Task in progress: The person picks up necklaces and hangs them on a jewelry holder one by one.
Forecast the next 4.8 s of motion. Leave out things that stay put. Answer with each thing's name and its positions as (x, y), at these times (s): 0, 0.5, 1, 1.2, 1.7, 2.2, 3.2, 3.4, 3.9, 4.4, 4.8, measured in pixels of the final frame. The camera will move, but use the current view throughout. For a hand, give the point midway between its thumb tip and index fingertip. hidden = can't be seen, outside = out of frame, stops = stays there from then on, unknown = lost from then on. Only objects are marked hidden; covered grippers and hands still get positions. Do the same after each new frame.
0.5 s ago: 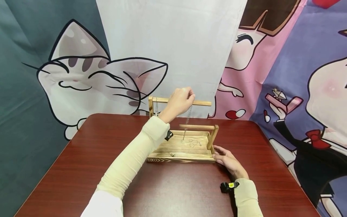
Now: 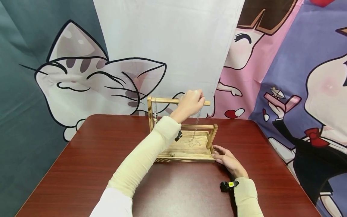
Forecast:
thin silver chain necklace: (197, 121) (204, 122) (205, 121) (204, 120) (202, 119) (191, 118) (176, 116) (175, 116) (164, 116) (161, 118) (162, 120)
left hand: (202, 99) (211, 99) (210, 97) (208, 98) (203, 94) (197, 92) (177, 90) (173, 92) (165, 91) (160, 94) (159, 97)

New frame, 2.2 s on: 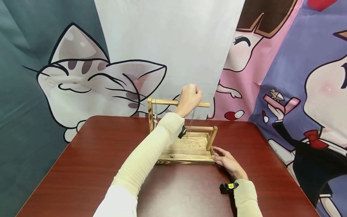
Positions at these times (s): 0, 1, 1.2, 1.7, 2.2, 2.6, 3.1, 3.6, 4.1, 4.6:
thin silver chain necklace: (191, 119) (177, 117) (175, 117) (165, 118) (161, 119) stops
left hand: (197, 94) (177, 92) (173, 93) (165, 93) (160, 95) (159, 98) (160, 101) (160, 103) (159, 110) (162, 128)

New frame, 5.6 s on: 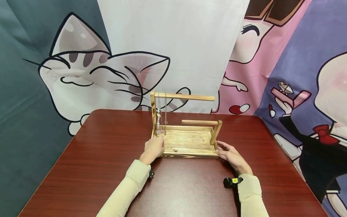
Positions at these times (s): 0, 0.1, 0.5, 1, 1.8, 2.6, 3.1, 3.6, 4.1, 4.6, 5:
left hand: (160, 149) (160, 149) (160, 150) (161, 146) (164, 138) (166, 139) (160, 143) (161, 140) (166, 142) (165, 142) (164, 140)

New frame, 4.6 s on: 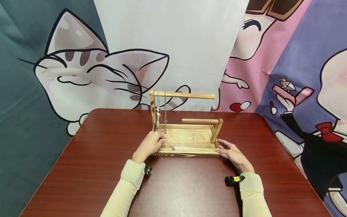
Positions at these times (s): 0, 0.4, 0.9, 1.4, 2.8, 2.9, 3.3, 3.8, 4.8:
left hand: (165, 141) (164, 140) (165, 138) (166, 138) (166, 139) (166, 139) (166, 139) (164, 138) (166, 133)

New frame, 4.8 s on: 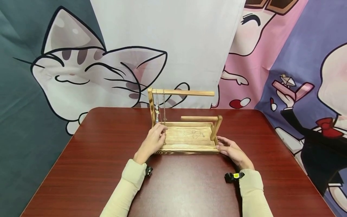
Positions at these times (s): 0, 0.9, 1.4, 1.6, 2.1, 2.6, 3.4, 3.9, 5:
gold necklace with small pendant: (165, 141) (165, 141) (165, 141) (165, 138) (165, 135) (165, 130) (166, 123) (167, 118) (170, 110)
left hand: (165, 131) (165, 133) (164, 132) (163, 130) (163, 124) (162, 118) (164, 110) (164, 100) (169, 91)

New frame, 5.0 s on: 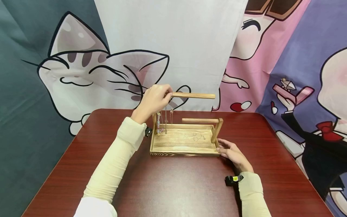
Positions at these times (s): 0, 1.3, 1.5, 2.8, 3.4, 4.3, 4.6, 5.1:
gold necklace with small pendant: (171, 112) (190, 112) (193, 112) (213, 110) (210, 108) (191, 106) (185, 105) (177, 105)
left hand: (171, 93) (191, 94) (196, 95) (213, 94) (209, 92) (190, 88) (185, 89) (177, 86)

